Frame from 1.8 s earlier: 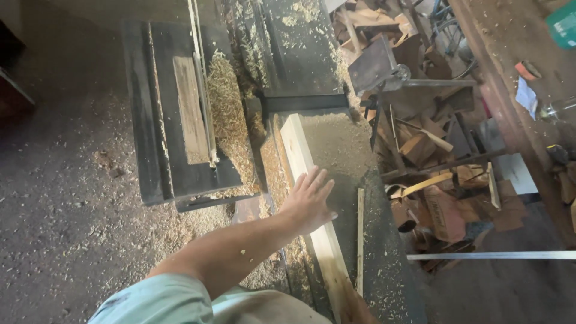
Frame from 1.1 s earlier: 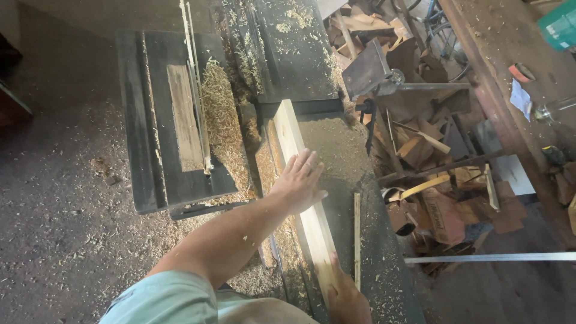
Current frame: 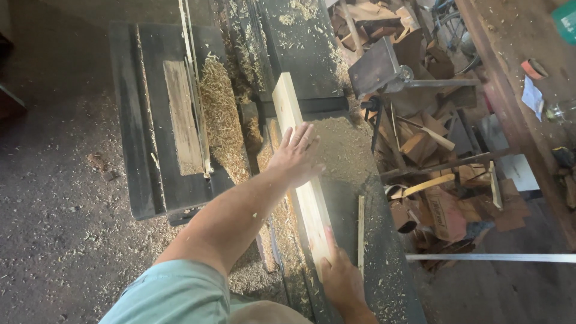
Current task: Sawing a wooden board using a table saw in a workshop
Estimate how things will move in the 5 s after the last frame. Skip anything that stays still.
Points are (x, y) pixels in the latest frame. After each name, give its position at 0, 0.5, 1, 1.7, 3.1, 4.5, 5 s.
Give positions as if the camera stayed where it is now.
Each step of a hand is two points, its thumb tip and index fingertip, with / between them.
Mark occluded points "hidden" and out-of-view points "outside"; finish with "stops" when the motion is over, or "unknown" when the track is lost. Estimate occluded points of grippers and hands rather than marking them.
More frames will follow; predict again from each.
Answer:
pale wooden board: (302, 174) (297, 153) (290, 125) (274, 85) (248, 31) outside (259, 46)
left hand: (325, 165)/(320, 135) (314, 228)/(324, 192) (227, 264)/(233, 242) (175, 222)/(177, 205) (169, 204)/(170, 190) stops
right hand: (324, 258)/(332, 226) (318, 234)/(321, 204) (310, 204)/(313, 176) (295, 154)/(302, 126) (272, 94)/(278, 63) (256, 50)/(258, 17) (282, 89)/(291, 72)

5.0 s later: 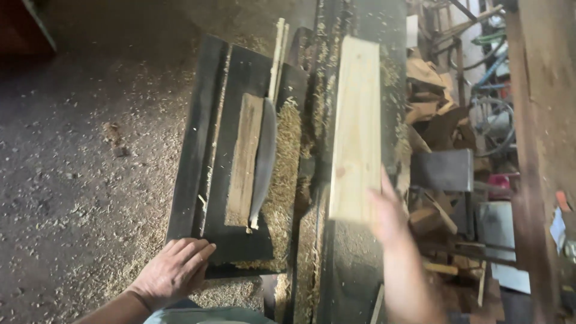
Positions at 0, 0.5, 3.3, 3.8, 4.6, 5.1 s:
pale wooden board: (356, 131) (404, 260) outside (350, 319) (357, 297) (359, 290)
left hand: (205, 265)/(214, 247) outside/(276, 320) (387, 321)/(387, 284) (394, 316)/(392, 272) (396, 289)/(394, 248) (399, 284)/(396, 243)
right hand: (368, 189)/(377, 166) outside/(403, 322) unknown

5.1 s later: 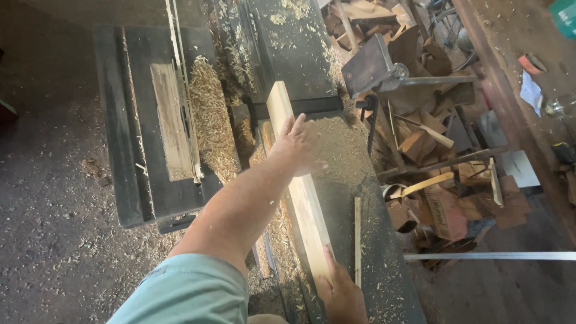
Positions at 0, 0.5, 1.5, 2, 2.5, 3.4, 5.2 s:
pale wooden board: (301, 187) (300, 179) (292, 153) (284, 135) (273, 110) (248, 62) (215, 3)
left hand: (328, 165)/(321, 134) (327, 156)/(321, 125) (319, 131)/(314, 104) (323, 127)/(314, 94) (281, 277)/(290, 240) (210, 298)/(214, 284) unknown
right hand: (321, 278)/(329, 244) (319, 269)/(327, 236) (314, 243)/(316, 215) (305, 217)/(308, 192) (291, 183)/(298, 156) (270, 132)/(277, 98) (239, 60)/(240, 30)

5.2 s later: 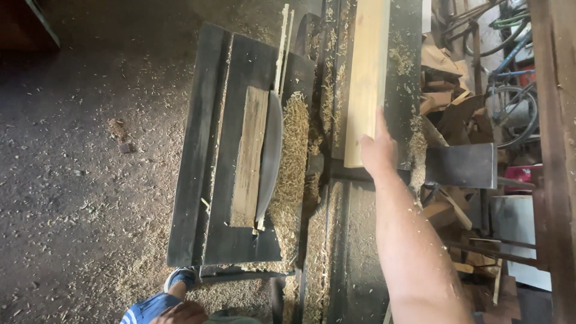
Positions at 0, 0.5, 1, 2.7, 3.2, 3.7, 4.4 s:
pale wooden board: (367, 72) (375, 82) (415, 213) outside outside outside (364, 305)
right hand: (366, 140)/(379, 107) (375, 144)/(396, 117) (415, 318)/(428, 287) unknown

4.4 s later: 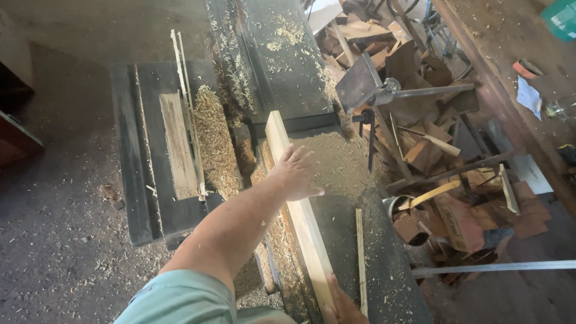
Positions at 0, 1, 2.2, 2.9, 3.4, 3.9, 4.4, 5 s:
pale wooden board: (301, 214) (296, 194) (286, 166) (273, 140) (266, 124) (255, 105) (244, 88) (230, 66)
left hand: (324, 192)/(322, 162) (318, 170)/(316, 142) (307, 140)/(305, 116) (308, 128)/(302, 102) (263, 265)/(278, 248) (215, 268)/(222, 258) (206, 268)/(208, 263) (196, 270)/(201, 265)
right hand: (326, 307)/(331, 276) (321, 285)/(327, 256) (307, 246)/(315, 221) (301, 221)/(304, 196) (289, 197)/(295, 170) (277, 170)/(286, 147) (267, 148)/(276, 124) (252, 123)/(262, 96)

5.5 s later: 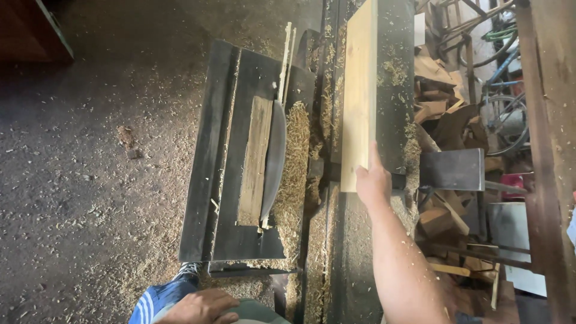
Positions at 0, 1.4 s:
pale wooden board: (360, 93) (367, 175)
left hand: (237, 318)/(240, 303) (255, 309)/(256, 304)
right hand: (363, 169)/(377, 139) (363, 255)/(359, 240)

